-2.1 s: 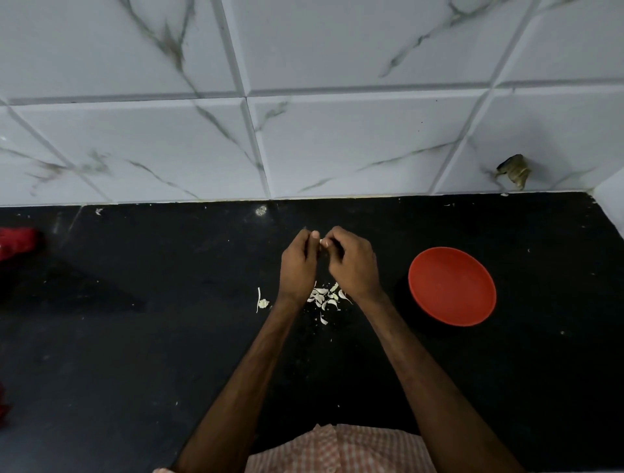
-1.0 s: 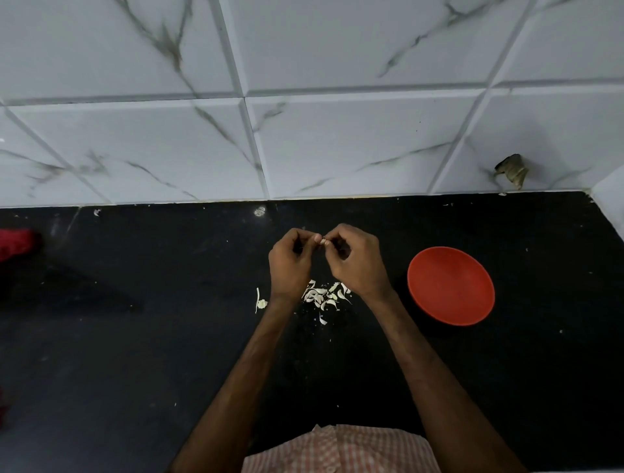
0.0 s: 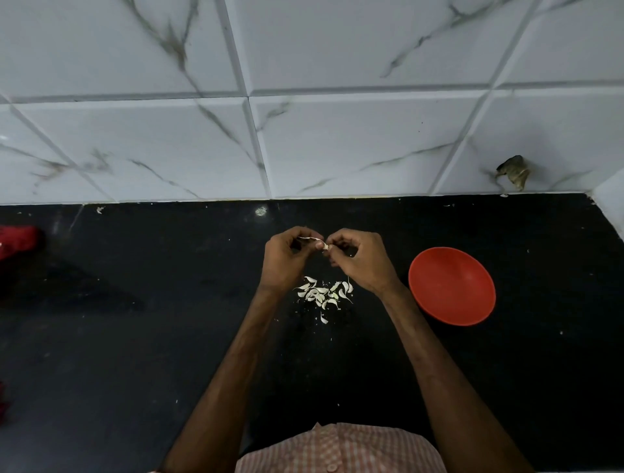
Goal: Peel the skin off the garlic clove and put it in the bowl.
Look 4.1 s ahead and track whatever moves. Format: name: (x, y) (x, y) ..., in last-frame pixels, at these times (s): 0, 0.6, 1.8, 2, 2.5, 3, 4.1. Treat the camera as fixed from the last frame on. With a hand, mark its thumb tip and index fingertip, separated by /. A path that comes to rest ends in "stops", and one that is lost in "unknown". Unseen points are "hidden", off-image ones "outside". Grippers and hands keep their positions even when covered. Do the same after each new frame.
garlic clove: (325, 246) (323, 251) (315, 237) (314, 239) (318, 239) (316, 242) (313, 236)
left hand: (320, 244)/(319, 240) (319, 247)/(319, 245) (306, 238)/(313, 237) (306, 238)/(314, 239) (311, 239)/(319, 238) (312, 236)/(318, 243) (306, 237)/(311, 233)
right hand: (329, 248)/(324, 247) (327, 252)/(323, 252) (329, 244)/(335, 257) (322, 239)/(323, 237) (325, 243)/(323, 245) (324, 245)/(325, 250) (333, 255)/(335, 256)

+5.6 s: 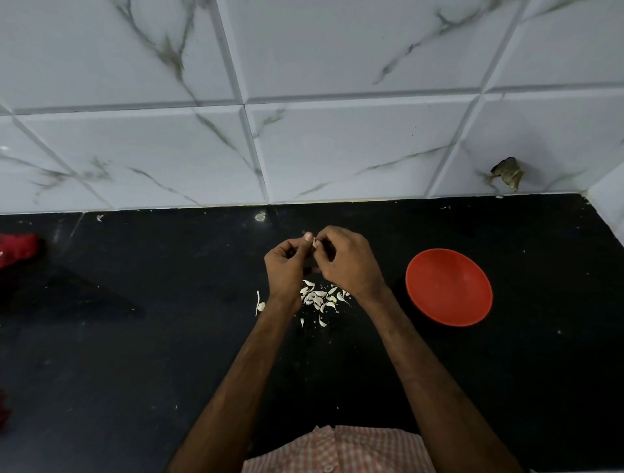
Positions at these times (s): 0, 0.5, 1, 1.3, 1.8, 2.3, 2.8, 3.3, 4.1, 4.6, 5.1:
left hand: (310, 238)/(316, 247) (310, 235)/(320, 243) (308, 235)/(314, 245) (313, 236)/(318, 243) (311, 233)/(315, 243) (307, 233)/(315, 235) (308, 231)/(317, 232) (304, 234)/(312, 230) (311, 240)/(313, 236) (316, 241)/(321, 237) (314, 243)/(323, 240)
right hand: (317, 244)/(321, 244) (330, 233)/(328, 242) (321, 238)/(318, 239) (317, 242)/(317, 242) (317, 238)/(315, 241) (318, 235)/(316, 239) (318, 234)/(321, 235) (327, 236)/(320, 227) (320, 236)/(320, 232) (322, 236)/(327, 236) (321, 242)/(322, 234)

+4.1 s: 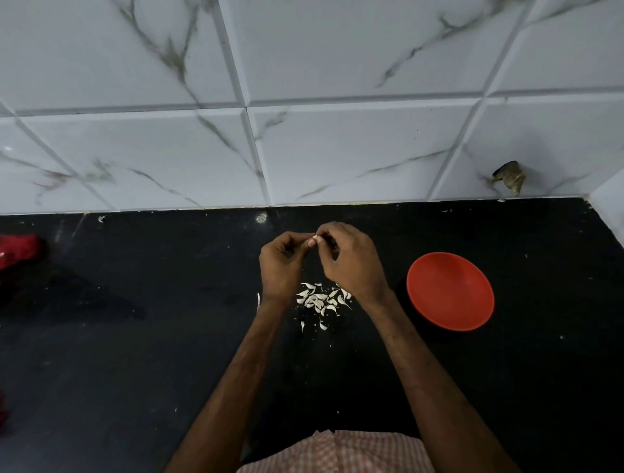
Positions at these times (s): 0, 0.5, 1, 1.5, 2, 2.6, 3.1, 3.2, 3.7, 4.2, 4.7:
left hand: (312, 242)/(314, 239) (317, 244)/(322, 240) (315, 246)/(324, 243) (318, 249)/(323, 249) (312, 242)/(316, 242) (319, 241)/(321, 241) (316, 240)/(317, 237) (316, 239)/(318, 237) (316, 241)/(318, 237) (310, 236)/(315, 229) (300, 239)/(303, 230)
right hand: (321, 239)/(321, 235) (323, 239)/(328, 239) (322, 245)/(323, 237) (330, 244)/(325, 245) (323, 244)/(323, 240) (322, 240)/(326, 242) (324, 236)/(323, 236) (324, 235)/(324, 238) (324, 238)/(322, 241) (324, 234)/(320, 236) (326, 255)/(325, 250)

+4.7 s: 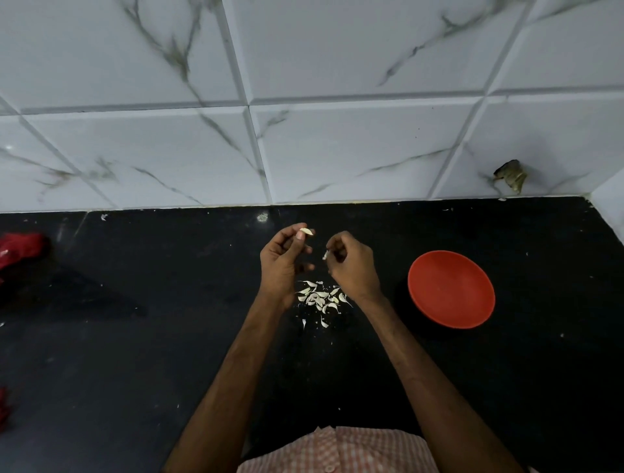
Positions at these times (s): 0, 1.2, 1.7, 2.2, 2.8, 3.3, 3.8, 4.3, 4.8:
garlic clove: (307, 231) (443, 285) (437, 298) stops
garlic clove: hidden hidden hidden hidden (309, 292) (316, 286) (321, 279) stops
left hand: (302, 236)/(305, 227) (392, 274)/(400, 267) (327, 302)/(329, 288) (323, 308)/(323, 305) (305, 288)/(312, 288) (312, 282)/(311, 279) (317, 281)/(317, 280) (319, 283)/(320, 285) (320, 283)/(324, 284)
right hand: (328, 253)/(327, 248) (471, 276)/(441, 269) (393, 292)/(385, 287) (353, 298)/(345, 279) (340, 293)/(335, 279) (323, 281)/(321, 282) (325, 278)/(323, 281) (325, 281)/(323, 289) (323, 280)/(327, 288)

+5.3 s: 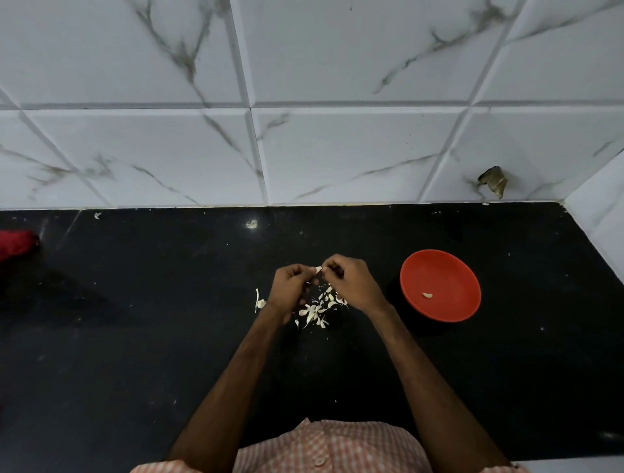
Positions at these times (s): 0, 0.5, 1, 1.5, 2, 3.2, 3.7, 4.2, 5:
garlic clove: (318, 269) (319, 264) (323, 263) (323, 263) (320, 265) (321, 251) (316, 250) (319, 254) (321, 257)
left hand: (314, 269)/(317, 276) (316, 269)/(317, 272) (319, 264)/(319, 267) (321, 263)/(319, 266) (318, 267)/(317, 268) (317, 256)/(320, 251) (310, 256)/(316, 251) (313, 254)/(318, 253) (317, 254)/(321, 252)
right hand: (326, 269)/(324, 271) (322, 265)/(322, 265) (331, 263)/(326, 263) (328, 266)/(323, 269) (318, 266)/(322, 277) (328, 253)/(322, 259) (327, 255)/(331, 260) (326, 252)/(323, 252) (325, 262)/(325, 267)

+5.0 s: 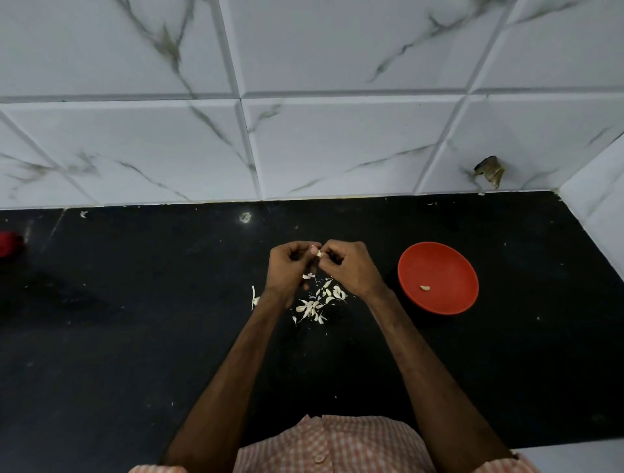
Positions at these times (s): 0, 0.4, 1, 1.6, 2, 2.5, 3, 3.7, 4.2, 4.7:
garlic clove: (318, 253) (321, 248) (322, 241) (310, 233) (312, 236) (311, 236) (318, 244) (316, 247) (310, 240) (313, 241)
left hand: (314, 250)/(318, 248) (319, 248)/(323, 240) (317, 246)/(324, 241) (303, 235)/(314, 232) (304, 238)/(311, 232) (303, 238)/(309, 236) (314, 242)/(314, 245) (308, 244)/(309, 248) (302, 240)/(307, 246) (306, 241)/(309, 240)
right hand: (322, 258)/(323, 263) (322, 251)/(323, 259) (320, 241)/(320, 249) (333, 247)/(332, 259) (332, 237)/(323, 234) (317, 240)/(317, 240) (330, 250)/(328, 249) (324, 252)/(325, 254) (330, 240)/(327, 252) (326, 258)/(322, 244)

